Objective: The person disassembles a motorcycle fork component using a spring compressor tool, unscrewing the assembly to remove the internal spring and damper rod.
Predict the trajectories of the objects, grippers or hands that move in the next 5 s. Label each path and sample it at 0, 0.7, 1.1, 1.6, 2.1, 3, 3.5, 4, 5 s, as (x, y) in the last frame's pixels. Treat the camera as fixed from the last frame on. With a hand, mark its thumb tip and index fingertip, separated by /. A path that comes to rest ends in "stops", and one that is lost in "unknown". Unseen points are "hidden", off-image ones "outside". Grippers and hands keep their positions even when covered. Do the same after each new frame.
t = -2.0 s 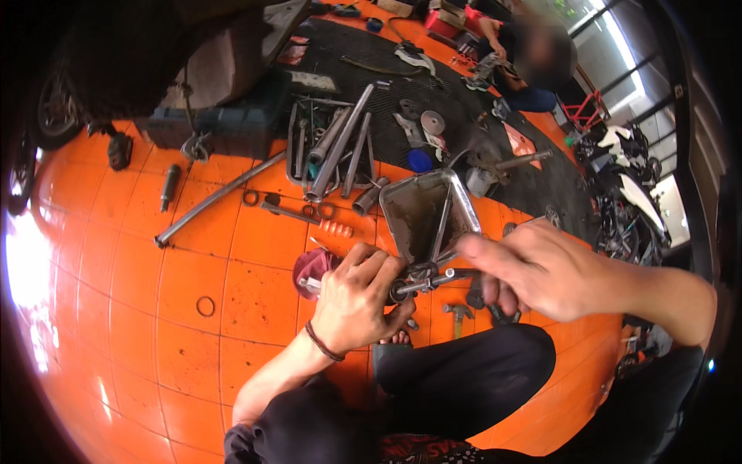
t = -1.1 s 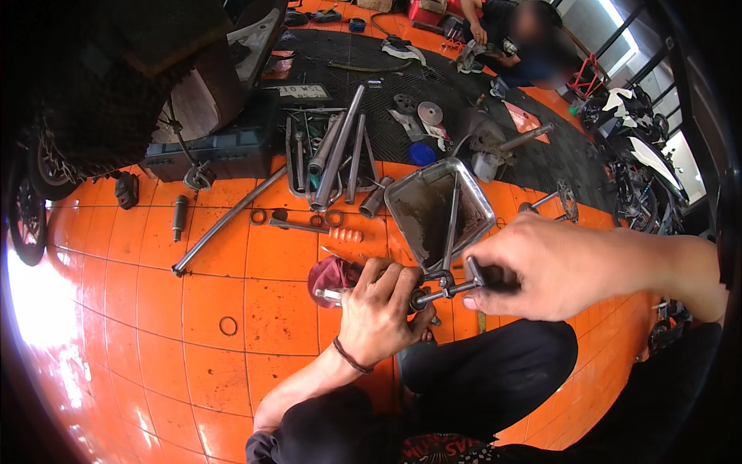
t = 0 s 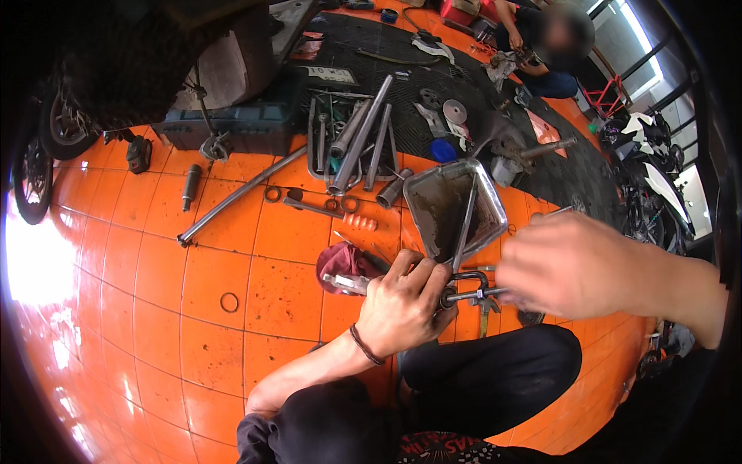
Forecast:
silver motorcycle fork leg: (357, 285) (358, 285) (356, 285) (357, 285) (353, 288) (345, 285) (347, 284) (351, 286) (340, 284)
T-handle spring compressor tool: (478, 291) (479, 291) (476, 292) (479, 291) (474, 294) (470, 286) (471, 286) (477, 290) (452, 251)
left hand: (442, 298)/(442, 272) (448, 303)/(447, 273) (445, 301)/(444, 270) (447, 303)/(447, 271) (442, 305)/(440, 275) (434, 298)/(435, 267) (436, 297)/(437, 268) (440, 307)/(443, 273) (432, 268)/(420, 241)
right hand: (505, 313)/(530, 281) (525, 296)/(521, 264) (519, 285)/(513, 271) (523, 299)/(518, 281) (517, 285)/(502, 270) (499, 303)/(502, 287) (499, 316)/(503, 296) (508, 313)/(509, 294) (485, 241)/(474, 218)

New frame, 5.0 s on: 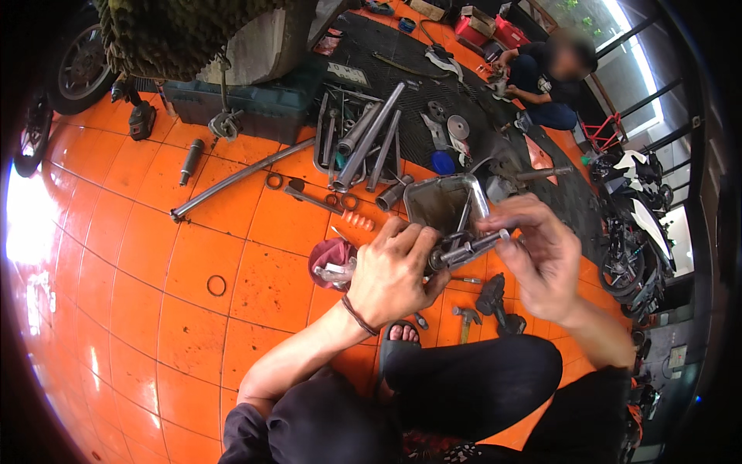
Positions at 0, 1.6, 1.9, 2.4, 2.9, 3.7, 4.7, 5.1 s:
silver motorcycle fork leg: (345, 275) (383, 251) (386, 258) (388, 236) (394, 223) (397, 238) (379, 238) (377, 214)
T-handle spring compressor tool: (464, 251) (450, 193) (458, 205) (426, 181) (429, 181) (413, 198) (436, 127) (429, 57)
left hand: (436, 268)/(429, 241) (406, 225)/(378, 178) (412, 242)/(388, 202) (409, 212)/(387, 179) (411, 203)/(394, 178) (410, 222)/(398, 190) (407, 190)/(396, 161) (410, 77)/(389, 83)
right hand: (502, 241)/(492, 221) (472, 165)/(421, 189) (472, 151)/(425, 207) (417, 200)/(400, 235) (417, 203)/(421, 228) (415, 217)/(422, 238) (355, 246)/(373, 209) (360, 230)/(366, 218)

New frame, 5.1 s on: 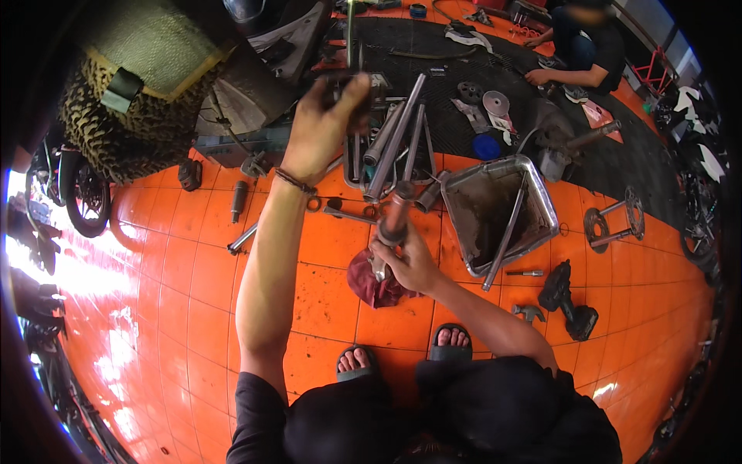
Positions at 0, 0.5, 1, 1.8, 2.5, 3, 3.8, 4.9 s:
silver motorcycle fork leg: (392, 226) (473, 235) (390, 236) (413, 267) (429, 245) (424, 258) (415, 238) (403, 229)
T-handle spring compressor tool: (351, 64) (384, 204) hidden hidden hidden (392, 206) stops
small round fork cap: hidden (550, 190) hidden hidden (280, 450) (270, 375) (447, 203) hidden
left hand: (362, 86)/(358, 95) (392, 201)/(363, 186) (388, 227)/(356, 169) (370, 322)/(347, 294) (268, 452)/(255, 452) (279, 367)/(279, 365) (451, 209)/(452, 201) (424, 236)/(420, 229)
right hand: (375, 246)/(383, 232) (435, 234)/(452, 223) (372, 234)/(382, 221) (429, 244)/(433, 237) (431, 230)/(434, 227) (400, 263)/(402, 253) (393, 246)/(401, 230) (427, 245)/(428, 180)

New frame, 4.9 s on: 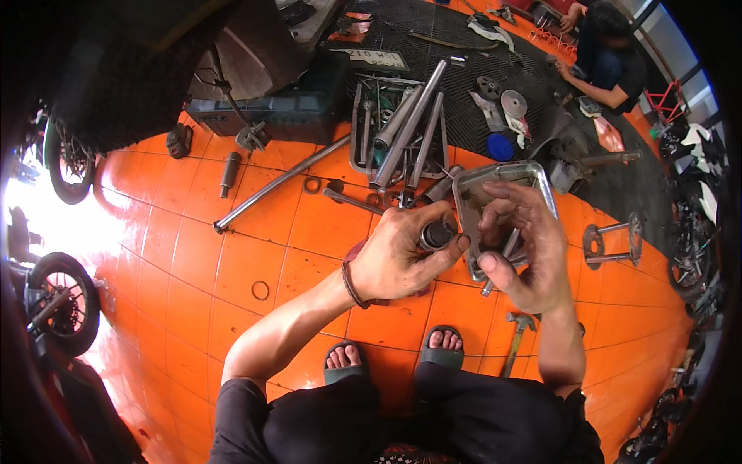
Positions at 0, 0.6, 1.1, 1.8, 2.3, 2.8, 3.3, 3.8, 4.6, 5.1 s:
silver motorcycle fork leg: (431, 237) (401, 277) (432, 290) (441, 311) (446, 310) (447, 322) (451, 311) (432, 303) (386, 274) (327, 255)
left hand: (454, 248)/(448, 238) (502, 287)/(503, 257) (513, 323)/(512, 299) (516, 351)/(515, 326) (519, 354)/(519, 330) (509, 375)/(515, 350) (516, 363)/(514, 340) (499, 349)/(498, 330) (461, 299)/(455, 291) (357, 244)/(348, 243)
right hand: (463, 263)/(475, 190) (499, 293)/(502, 264) (519, 333)/(533, 304) (523, 366)/(540, 352) (513, 373)/(539, 342) (516, 391)/(536, 379) (528, 379)/(546, 362) (503, 364)/(526, 344) (605, 314)/(615, 318) (504, 324)/(517, 313)

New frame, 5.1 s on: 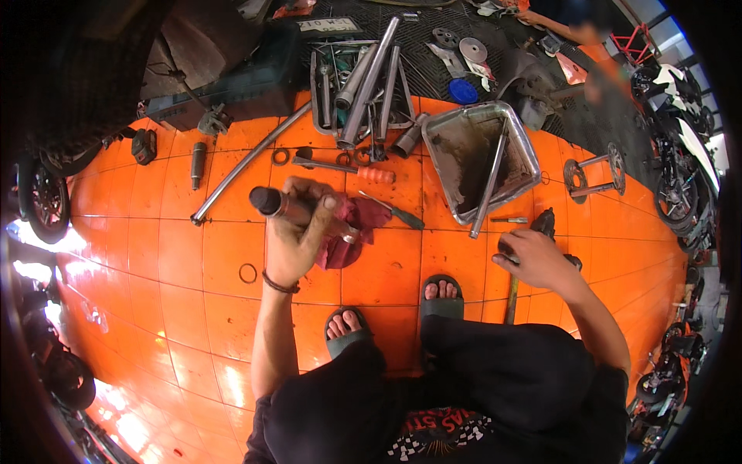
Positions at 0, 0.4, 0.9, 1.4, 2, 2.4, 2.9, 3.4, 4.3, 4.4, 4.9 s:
silver motorcycle fork leg: (299, 213) (293, 195) (341, 154) (372, 161) (368, 165) (370, 148) (366, 130) (340, 209) (385, 168) (386, 168) (356, 232)
green-handled screwdriver: (398, 212) (384, 208) (401, 161) (422, 207) (348, 175) (346, 138) (365, 163) (387, 171) (399, 198) (397, 197) (436, 211)
left hand: (328, 196)/(319, 198) (307, 173)/(305, 175) (368, 135)/(358, 135) (400, 154)/(394, 142) (393, 149)/(385, 146) (391, 139)/(377, 138) (378, 124)/(364, 116) (399, 136)/(382, 128) (400, 160)/(385, 143) (399, 161)/(384, 146) (430, 179)/(412, 162)
right hand: (498, 261)/(508, 250) (397, 227)/(402, 210) (460, 183)/(429, 132) (488, 197)/(462, 157) (462, 233)/(424, 170) (456, 194)/(412, 133) (403, 183)/(398, 128) (413, 193)/(419, 148) (413, 203)/(413, 171) (411, 204)/(409, 176) (476, 219)/(476, 212)

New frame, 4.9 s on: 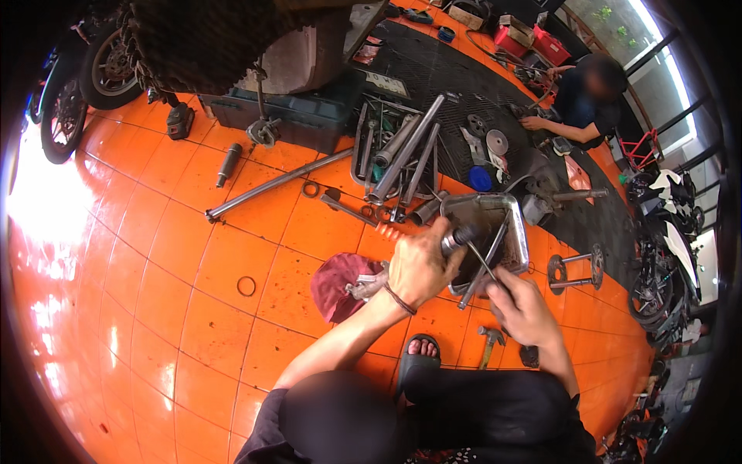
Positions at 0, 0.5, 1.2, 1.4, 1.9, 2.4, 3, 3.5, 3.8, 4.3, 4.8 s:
silver motorcycle fork leg: (385, 277) (419, 287) (428, 288) (417, 322) (407, 287) (416, 308) (405, 308) (413, 307) (414, 307) (418, 294) (416, 233)
green-handled screwdriver: (488, 270) (536, 313) (512, 323) (494, 344) hidden hidden hidden hidden hidden hidden (454, 321)
left hand: (457, 249)/(448, 232) (478, 292)/(472, 274) (455, 291)/(445, 282) (438, 342)/(422, 328) (421, 288)/(412, 279) (447, 347)/(448, 331) (472, 344)/(478, 325) (485, 347)/(490, 326) (480, 339)/(488, 320) (484, 315)/(486, 287) (445, 234)/(436, 233)
right hand: (491, 286)/(488, 282) (530, 326)/(532, 315) (509, 343)/(521, 327) (503, 338)/(510, 316) (432, 322)/(441, 309) (461, 342)/(473, 334) (491, 358)/(506, 342) (507, 357)/(524, 346) (509, 351)/(520, 334) (523, 311)/(534, 283) (456, 335)/(463, 325)

